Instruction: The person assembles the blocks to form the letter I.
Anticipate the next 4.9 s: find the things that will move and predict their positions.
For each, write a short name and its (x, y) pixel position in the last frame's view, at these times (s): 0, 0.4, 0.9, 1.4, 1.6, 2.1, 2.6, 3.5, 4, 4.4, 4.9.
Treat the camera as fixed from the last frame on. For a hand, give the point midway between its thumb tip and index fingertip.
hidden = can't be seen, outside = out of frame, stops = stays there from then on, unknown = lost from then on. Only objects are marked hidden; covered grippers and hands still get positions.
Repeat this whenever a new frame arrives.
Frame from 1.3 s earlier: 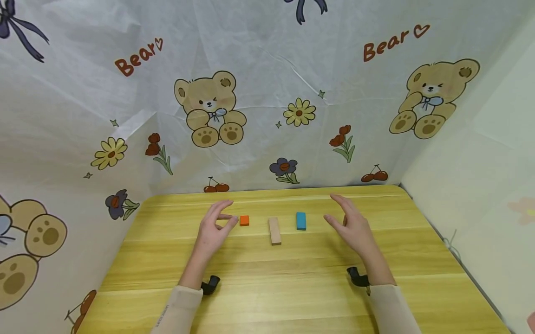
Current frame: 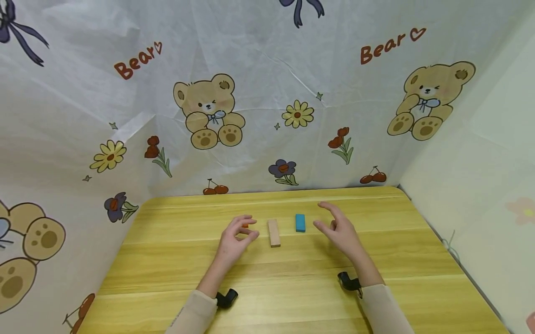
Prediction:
left hand: (261, 228) (267, 234) (271, 236) (272, 236) (273, 236) (275, 235) stops
right hand: (320, 214) (318, 216) (315, 219) (313, 222) (311, 223) stops

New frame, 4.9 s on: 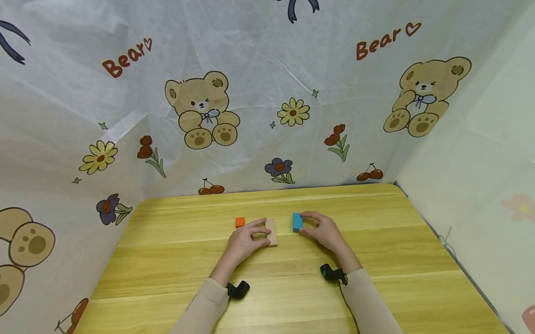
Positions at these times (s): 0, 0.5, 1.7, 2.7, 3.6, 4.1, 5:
blue rectangular block: (298, 222) (298, 221) (292, 219) (284, 232) (279, 243) (276, 248) (276, 255)
right hand: (304, 222) (304, 222) (298, 221) (290, 234) (284, 246) (282, 251) (281, 257)

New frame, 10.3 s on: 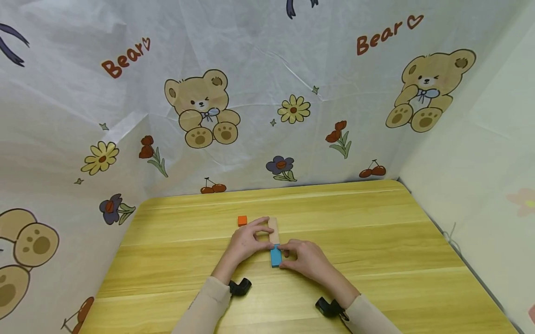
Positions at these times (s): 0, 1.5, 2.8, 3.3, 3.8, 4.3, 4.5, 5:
left hand: (279, 239) (280, 248) (277, 239) (267, 226) (258, 221) (248, 219) (247, 220) (244, 220)

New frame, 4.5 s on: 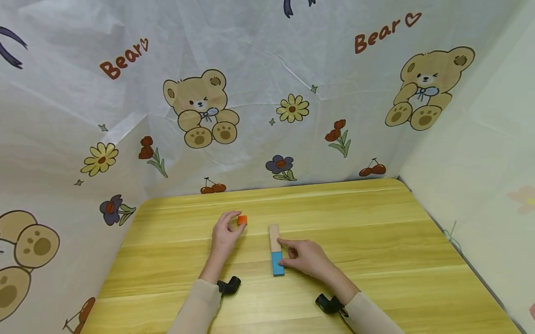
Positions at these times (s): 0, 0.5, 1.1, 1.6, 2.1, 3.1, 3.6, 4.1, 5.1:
small orange square block: (242, 220) (242, 220) (242, 220) (243, 221) (243, 222) (244, 215) (250, 213) (254, 212) (265, 214)
left hand: (247, 219) (244, 220) (242, 220) (244, 221) (244, 221) (245, 217) (251, 215) (256, 214) (267, 215)

